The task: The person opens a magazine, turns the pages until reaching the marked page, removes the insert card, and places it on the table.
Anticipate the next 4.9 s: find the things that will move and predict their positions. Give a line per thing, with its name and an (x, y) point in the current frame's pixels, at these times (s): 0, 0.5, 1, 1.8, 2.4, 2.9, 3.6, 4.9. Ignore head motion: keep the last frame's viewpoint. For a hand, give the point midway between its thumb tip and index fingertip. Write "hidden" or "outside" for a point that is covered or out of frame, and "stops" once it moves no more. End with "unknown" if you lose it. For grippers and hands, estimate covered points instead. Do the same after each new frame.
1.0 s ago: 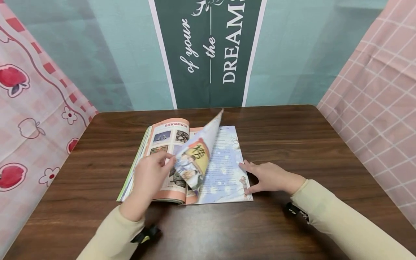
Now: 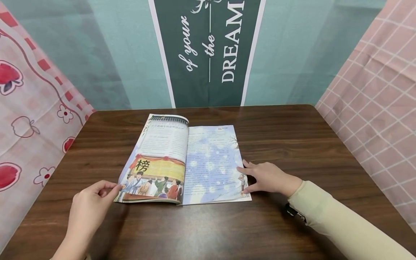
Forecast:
left hand: (120, 189) (122, 196) (128, 192) (235, 173) (242, 168) (231, 165) (175, 158) (123, 194)
right hand: (245, 183) (247, 173) (247, 172) (246, 173) (245, 172) (245, 165) (246, 179) (245, 184)

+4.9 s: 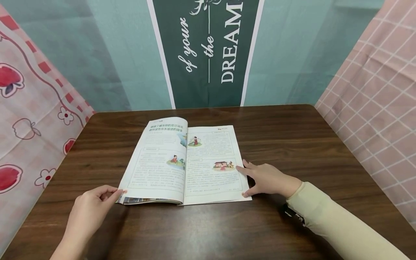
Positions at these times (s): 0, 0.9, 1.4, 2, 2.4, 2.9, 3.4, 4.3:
left hand: (123, 194) (123, 195) (160, 174) (235, 170) (240, 169) (212, 162) (161, 162) (124, 181)
right hand: (245, 183) (246, 170) (245, 169) (245, 170) (244, 170) (245, 166) (244, 178) (246, 183)

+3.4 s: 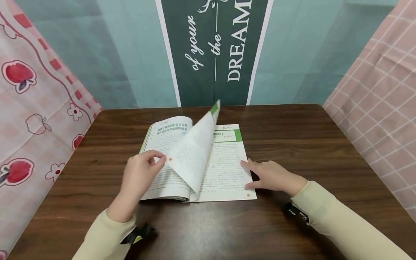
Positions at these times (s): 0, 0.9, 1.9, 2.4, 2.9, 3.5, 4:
white insert card with yellow sun: hidden (204, 155) (204, 155) (204, 155) (204, 155) (203, 153) (254, 147)
left hand: (167, 160) (131, 178) (131, 197) (132, 198) (131, 201) (136, 200) (137, 194)
right hand: (249, 177) (251, 182) (251, 183) (233, 163) (224, 152) (219, 153) (268, 148)

